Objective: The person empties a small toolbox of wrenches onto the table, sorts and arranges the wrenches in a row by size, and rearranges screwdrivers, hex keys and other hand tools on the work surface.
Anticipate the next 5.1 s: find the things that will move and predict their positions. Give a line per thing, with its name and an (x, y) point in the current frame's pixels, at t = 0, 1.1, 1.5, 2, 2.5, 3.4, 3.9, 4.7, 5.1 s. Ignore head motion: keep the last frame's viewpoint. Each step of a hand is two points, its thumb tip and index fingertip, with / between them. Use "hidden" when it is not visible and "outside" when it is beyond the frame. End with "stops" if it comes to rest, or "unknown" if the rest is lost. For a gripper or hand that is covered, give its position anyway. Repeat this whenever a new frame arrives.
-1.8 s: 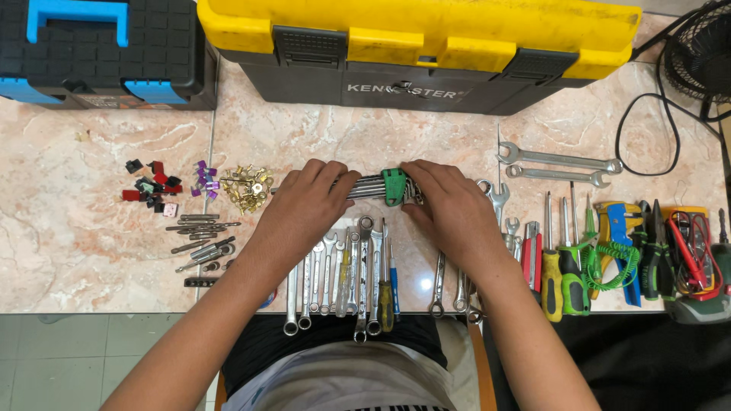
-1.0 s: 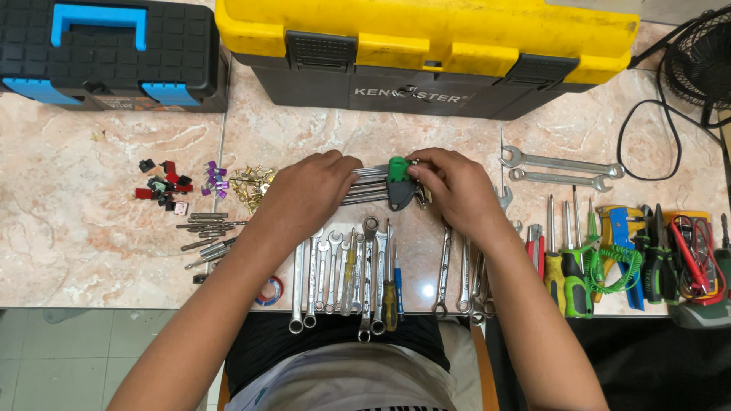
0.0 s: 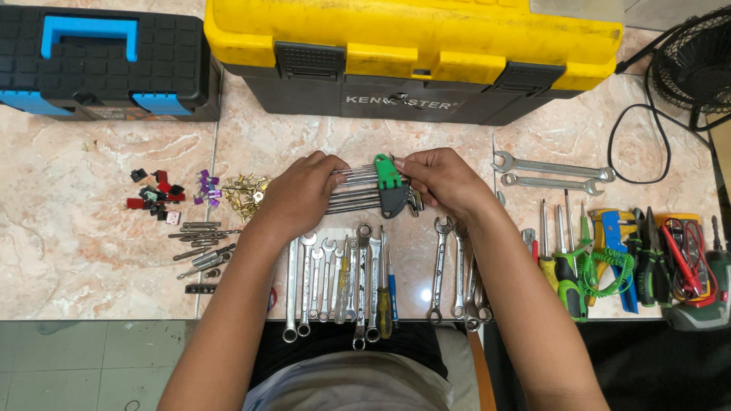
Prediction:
long silver hex key: hidden (366, 186) (384, 185) (420, 182) (457, 170) (395, 140) (379, 133) stops
left hand: (342, 178)/(342, 175) (339, 181)/(339, 180) (339, 181)/(340, 181) (339, 181)/(340, 179) (339, 179)/(339, 174) (315, 252)/(313, 211) (321, 255)/(315, 211) stops
right hand: (396, 163)/(401, 183) (414, 177)/(413, 185) (429, 176)/(430, 184) (467, 174)/(469, 179) (512, 169)/(511, 165) (440, 149)/(447, 139) (443, 158)/(430, 143) (404, 172)/(401, 173) (404, 180)/(403, 174)

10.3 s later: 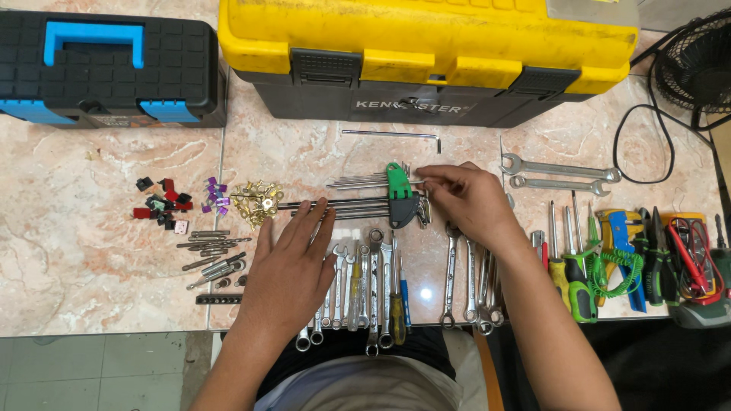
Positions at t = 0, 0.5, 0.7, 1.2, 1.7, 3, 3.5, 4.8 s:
right hand: (428, 191)/(419, 171) (425, 188)/(424, 180) (426, 186)/(424, 175) (437, 195)/(424, 187) (429, 187)/(427, 178) (434, 183)/(431, 175) (435, 187)/(436, 166) (438, 187)/(437, 175)

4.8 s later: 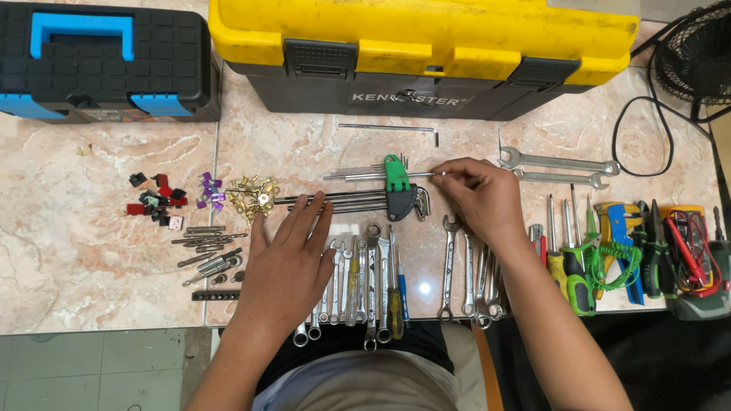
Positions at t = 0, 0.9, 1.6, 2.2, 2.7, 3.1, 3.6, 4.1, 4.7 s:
thin silver hex key: (393, 176) (394, 175) (408, 175) (426, 173) (450, 175) (457, 167) (401, 154) (391, 141) (392, 125)
right hand: (437, 180)/(436, 168) (434, 177)/(435, 168) (452, 172)/(453, 164) (473, 172)/(475, 161) (497, 178)/(503, 173) (499, 176)/(504, 166) (443, 164)/(445, 159) (428, 153)/(430, 144) (432, 143)/(436, 127)

